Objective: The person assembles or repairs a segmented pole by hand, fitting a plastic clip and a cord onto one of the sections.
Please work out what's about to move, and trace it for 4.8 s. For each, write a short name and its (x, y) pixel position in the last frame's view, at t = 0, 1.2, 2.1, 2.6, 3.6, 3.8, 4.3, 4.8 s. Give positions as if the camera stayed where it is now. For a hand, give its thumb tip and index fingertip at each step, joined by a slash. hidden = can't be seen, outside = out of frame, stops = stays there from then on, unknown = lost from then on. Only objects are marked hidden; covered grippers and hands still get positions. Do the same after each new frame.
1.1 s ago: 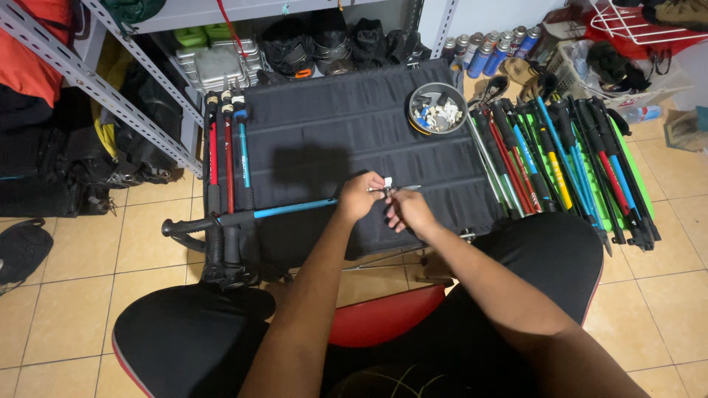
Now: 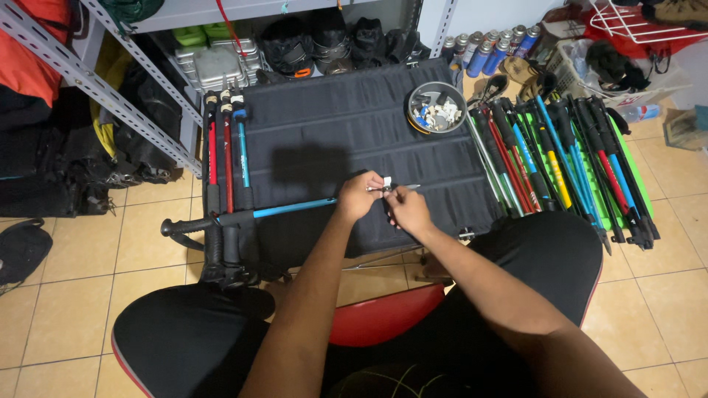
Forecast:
blue trekking pole with black handle: (285, 208) (285, 209) (285, 208) (284, 204) (284, 207) (283, 210) (292, 203) (287, 193)
left hand: (382, 194)/(386, 183) (383, 195)/(384, 182) (374, 198)/(369, 188) (376, 195)/(377, 180) (367, 197)/(372, 183) (350, 203)/(356, 197) (282, 209)/(285, 200) (261, 201)/(259, 190)
right hand: (387, 194)/(387, 204) (390, 204)/(389, 180) (392, 194)/(388, 177) (390, 197)/(394, 182) (380, 205)/(382, 188) (380, 205)/(384, 195) (382, 213)/(379, 195) (386, 200)/(385, 186)

